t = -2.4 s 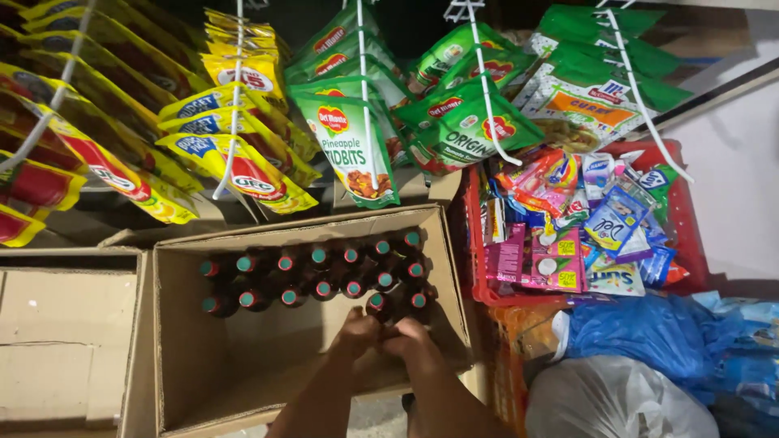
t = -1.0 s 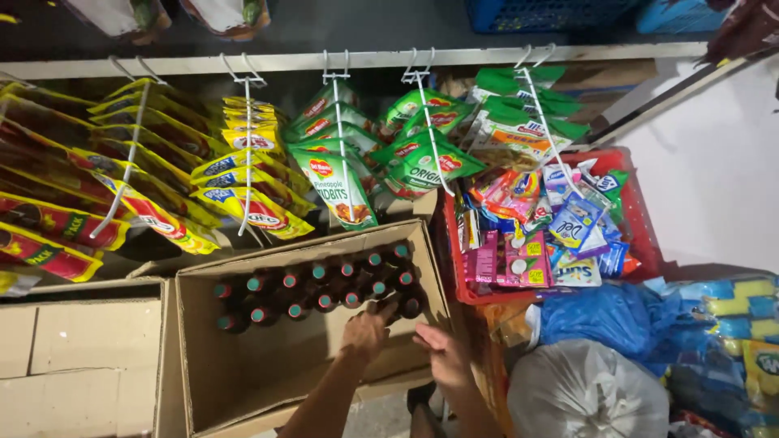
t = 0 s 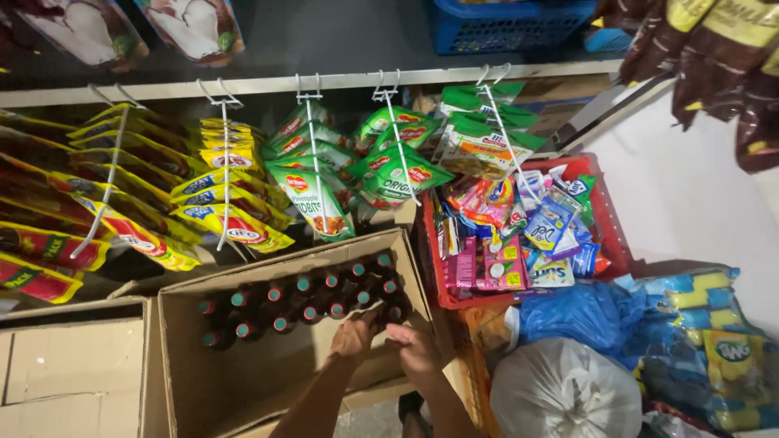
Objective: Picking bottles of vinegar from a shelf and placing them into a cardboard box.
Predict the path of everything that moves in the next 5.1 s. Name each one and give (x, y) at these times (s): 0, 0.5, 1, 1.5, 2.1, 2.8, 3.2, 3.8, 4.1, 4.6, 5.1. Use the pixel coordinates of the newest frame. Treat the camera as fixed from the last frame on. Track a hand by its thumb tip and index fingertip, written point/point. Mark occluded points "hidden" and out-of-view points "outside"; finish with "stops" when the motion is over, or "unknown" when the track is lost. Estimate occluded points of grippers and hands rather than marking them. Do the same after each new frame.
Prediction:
left hand: (378, 324)/(381, 303) (377, 339)/(390, 323) (415, 346)/(430, 329) unknown
right hand: (404, 352)/(387, 326) (389, 310)/(384, 296) (399, 287)/(375, 273) outside unknown

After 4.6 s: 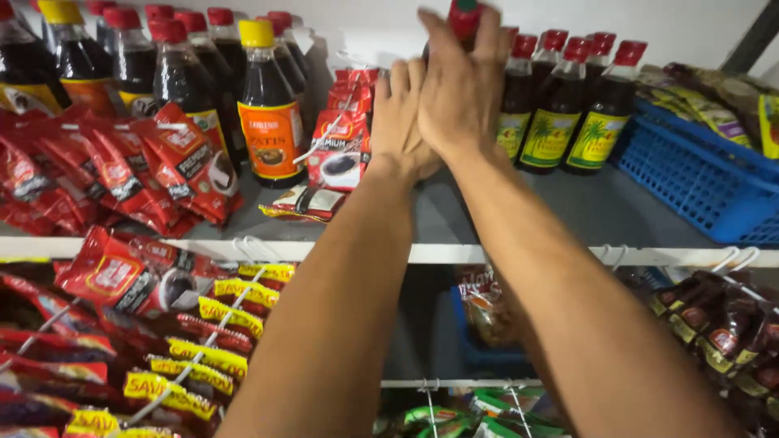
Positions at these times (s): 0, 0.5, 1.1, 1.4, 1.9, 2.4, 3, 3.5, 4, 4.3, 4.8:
vinegar bottle with red cap and yellow label: (456, 67) (493, 91) (394, 271) outside outside outside outside outside outside outside outside
left hand: (449, 117)/(438, 62) (471, 111)/(460, 45) (471, 315)/(454, 163) outside outside outside outside outside outside outside outside
right hand: (436, 51)/(424, 12) (455, 61)/(452, 23) (559, 160)/(472, 130) outside/(423, 369) outside outside outside outside outside outside outside

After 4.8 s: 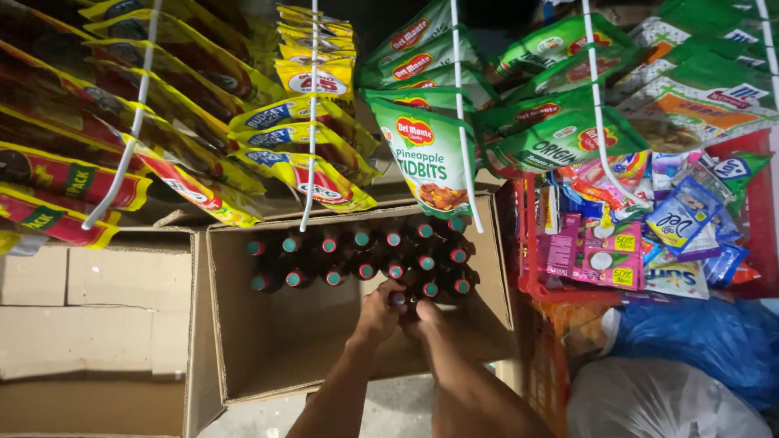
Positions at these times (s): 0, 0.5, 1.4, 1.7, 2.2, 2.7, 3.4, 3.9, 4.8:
left hand: (402, 308)/(401, 288) (386, 309)/(380, 299) unknown
right hand: (406, 286)/(400, 286) (418, 309)/(415, 308) unknown

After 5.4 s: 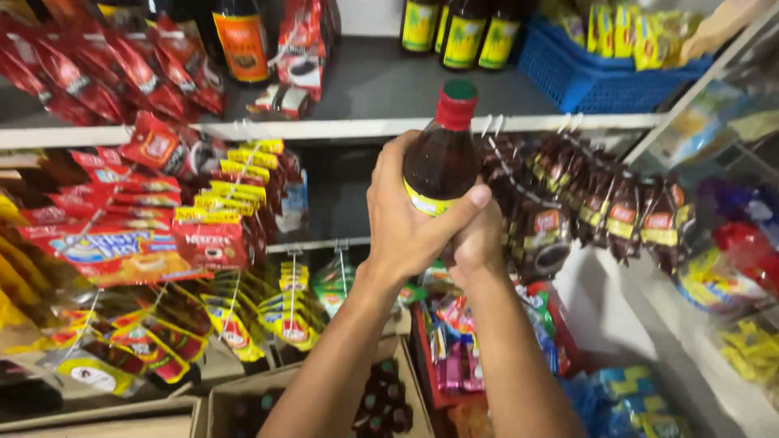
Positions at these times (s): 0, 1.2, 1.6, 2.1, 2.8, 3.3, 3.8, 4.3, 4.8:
vinegar bottle with red cap and yellow label: (441, 164) (316, 423) outside outside outside outside outside outside hidden
left hand: (484, 195)/(420, 138) outside/(308, 405) outside/(302, 429) outside outside outside outside outside outside
right hand: (461, 175)/(436, 167) (342, 403)/(334, 422) outside outside outside outside outside outside outside

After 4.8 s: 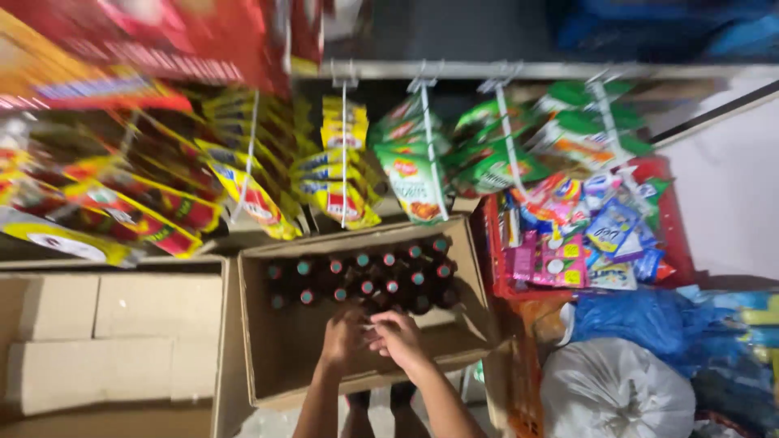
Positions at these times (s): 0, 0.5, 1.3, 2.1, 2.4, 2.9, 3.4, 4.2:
left hand: (354, 314)/(361, 310) (421, 291)/(437, 252) unknown
right hand: (378, 325)/(371, 321) (445, 327)/(444, 266) unknown

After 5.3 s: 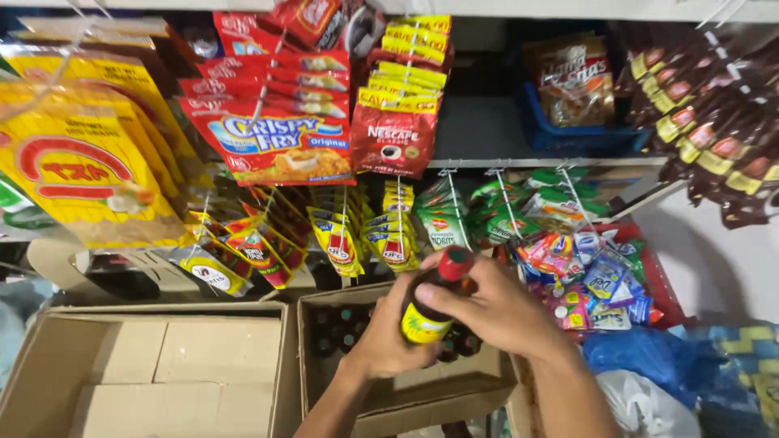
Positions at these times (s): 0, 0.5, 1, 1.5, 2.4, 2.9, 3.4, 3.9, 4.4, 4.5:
vinegar bottle with red cap and yellow label: (433, 302) (370, 329) (368, 335) (372, 364) (374, 363) (382, 351) (382, 351) hidden hidden hidden
left hand: (437, 341)/(434, 277) (325, 340)/(357, 337) (354, 350)/(370, 340) (365, 368)/(377, 364) (370, 370)/(384, 367) (364, 363)/(373, 369) (394, 344)/(399, 362) (505, 284)/(510, 297) (711, 128)/(698, 159) (778, 62)/(766, 92)
right hand: (424, 295)/(423, 275) (367, 341)/(367, 318) (362, 355)/(362, 335) (375, 371)/(365, 354) (378, 373)/(371, 363) (390, 371)/(381, 349) (414, 343)/(415, 350) (519, 274)/(515, 290) (766, 104)/(737, 137) outside

